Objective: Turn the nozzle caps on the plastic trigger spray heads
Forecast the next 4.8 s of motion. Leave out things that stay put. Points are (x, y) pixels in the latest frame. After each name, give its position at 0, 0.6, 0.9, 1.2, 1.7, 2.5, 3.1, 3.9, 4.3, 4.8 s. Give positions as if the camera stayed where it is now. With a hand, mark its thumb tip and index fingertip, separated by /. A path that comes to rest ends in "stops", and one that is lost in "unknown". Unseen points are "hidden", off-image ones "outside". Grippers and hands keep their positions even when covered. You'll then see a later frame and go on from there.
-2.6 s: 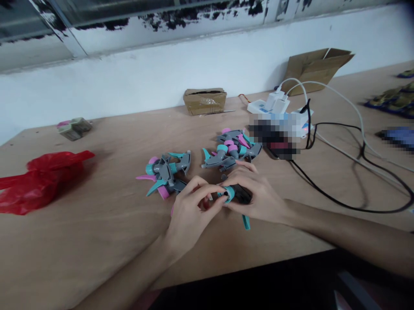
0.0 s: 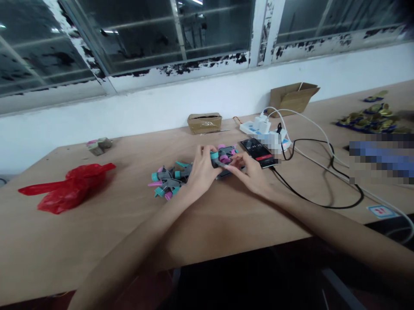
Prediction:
grey spray head with teal collar and trigger: (221, 164) (225, 180) (231, 184) (231, 187) (229, 188) (229, 191) (229, 196) (228, 192) (225, 194) (228, 195)
left hand: (221, 167)/(216, 153) (220, 180)/(217, 181) (218, 187)/(215, 176) (218, 191)/(219, 183) (215, 194)/(218, 186) (223, 200)/(222, 193) (218, 211)/(221, 202) (215, 203)/(220, 192) (215, 196)/(218, 198) (216, 195)/(217, 197)
right hand: (228, 169)/(230, 162) (223, 184)/(224, 179) (225, 176)/(225, 180) (222, 183)/(223, 187) (221, 182)/(223, 189) (228, 193)/(227, 190) (227, 197)/(226, 193) (224, 193)/(223, 180) (223, 199)/(213, 187) (223, 195)/(219, 190)

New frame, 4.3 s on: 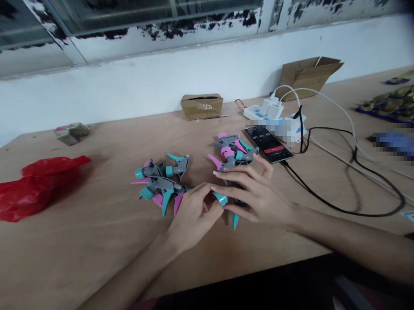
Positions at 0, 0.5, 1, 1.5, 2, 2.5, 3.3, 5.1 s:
grey spray head with teal collar and trigger: (229, 198) (233, 200) (235, 188) (233, 196) (234, 197) (235, 198) (178, 167) (194, 162)
grey spray head with pink collar and trigger: (228, 163) (228, 163) (228, 163) (228, 163) (228, 163) (228, 163) hidden (229, 185)
left hand: (217, 201)/(220, 203) (218, 199)/(219, 201) (209, 184)/(213, 190) (218, 191)/(216, 199) (219, 200)/(222, 195) (222, 199)/(225, 197) (232, 223)/(221, 241) (223, 196)/(223, 181)
right hand: (227, 206)/(215, 191) (227, 201)/(222, 194) (226, 194)/(225, 178) (225, 207)/(224, 186) (225, 206)/(227, 189) (228, 202)/(232, 194) (174, 170)/(168, 161) (242, 189)/(238, 163)

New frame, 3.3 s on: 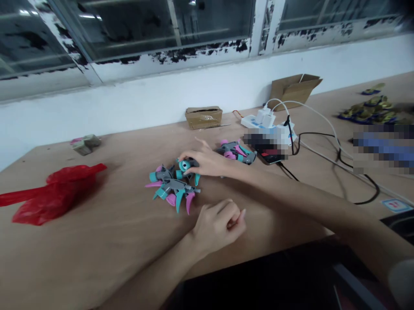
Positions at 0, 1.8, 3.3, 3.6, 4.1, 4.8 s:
grey spray head with teal collar and trigger: (190, 168) (201, 164) stops
grey spray head with pink collar and trigger: hidden (233, 179) (233, 187) (235, 188) (238, 189) (235, 187)
left hand: (238, 212)/(230, 227) (229, 191)/(228, 179) (232, 200)/(231, 192) (229, 200)/(231, 190) (226, 195)/(226, 201) (228, 191)/(228, 194)
right hand: (185, 171)/(179, 164) (245, 183)/(241, 163) (236, 200)/(229, 195) (234, 199)/(230, 194) (233, 196)/(228, 190) (234, 199)/(230, 184)

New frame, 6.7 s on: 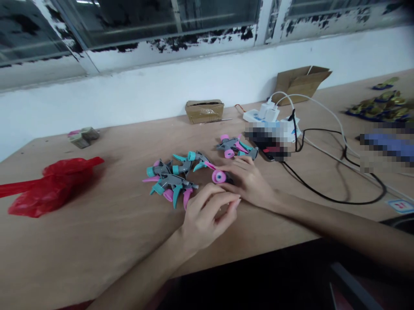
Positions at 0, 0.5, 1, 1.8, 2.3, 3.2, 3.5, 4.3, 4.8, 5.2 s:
grey spray head with pink collar and trigger: (223, 177) (214, 177) stops
grey spray head with pink collar and trigger: (234, 151) (234, 150) (235, 146) (272, 173) (247, 200) (246, 207) (243, 211) (241, 203) (240, 195) (237, 196)
left hand: (232, 202)/(240, 200) (239, 206)/(240, 210) (233, 198)/(233, 201) (254, 180)/(258, 175) (239, 199)/(241, 191) (233, 207)/(232, 196) (229, 216)/(228, 205) (223, 205)/(224, 199) (210, 190)/(213, 192) (219, 193)/(221, 198)
right hand: (221, 185)/(216, 173) (228, 155)/(224, 141) (228, 151)/(231, 137) (265, 168)/(263, 165) (246, 205)/(240, 199) (238, 213)/(238, 207) (236, 227)/(230, 211) (231, 209)/(234, 198) (229, 203)/(232, 188) (231, 206)/(224, 187)

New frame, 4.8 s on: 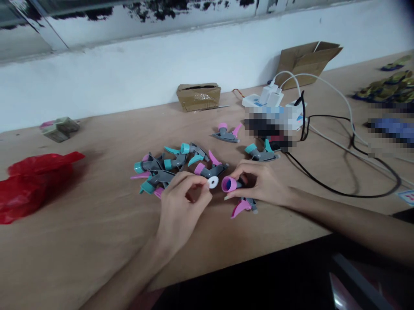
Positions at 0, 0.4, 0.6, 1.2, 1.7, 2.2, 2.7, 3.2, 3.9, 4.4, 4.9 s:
grey spray head with pink collar and trigger: (240, 192) (237, 194) (237, 196) (238, 194) (237, 196) (240, 198) (240, 199) (241, 198) (240, 203) (235, 186) (209, 161)
left hand: (206, 188)/(210, 189) (217, 191)/(219, 196) (221, 194)/(220, 199) (222, 193)/(225, 192) (220, 193)/(225, 193) (225, 199)/(225, 196) (223, 199)/(224, 197) (223, 199)/(224, 199) (220, 203)/(221, 202) (211, 189)/(215, 185) (195, 200)/(212, 203)
right hand: (229, 201)/(231, 184) (231, 206)/(223, 184) (231, 208)/(222, 186) (230, 205)/(224, 185) (231, 208)/(224, 187) (231, 208)/(227, 190) (230, 205)/(225, 189) (231, 202)/(223, 187) (229, 214)/(224, 196) (222, 193)/(219, 177) (197, 144)/(197, 132)

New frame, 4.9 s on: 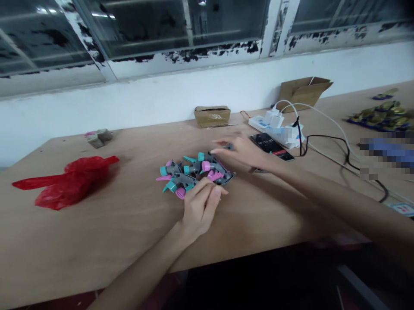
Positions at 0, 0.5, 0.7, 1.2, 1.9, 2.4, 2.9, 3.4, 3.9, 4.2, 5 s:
grey spray head with pink collar and trigger: (233, 145) (230, 143) (226, 144) (266, 172) (255, 196) (248, 195) (247, 195) (246, 196) (243, 198) (243, 198) (245, 195)
left hand: (216, 190)/(227, 196) (229, 198)/(237, 203) (229, 198)/(236, 204) (244, 199)/(247, 193) (258, 205)/(260, 200) (250, 207)/(250, 205) (244, 211)/(248, 207) (249, 209)/(250, 206) (244, 212)/(247, 203) stops
right hand: (214, 153)/(213, 144) (221, 141)/(229, 139) (220, 140)/(221, 136) (272, 185)/(265, 173) (260, 209)/(253, 198) (249, 210)/(245, 202) (248, 211)/(244, 200) (248, 211)/(244, 201) stops

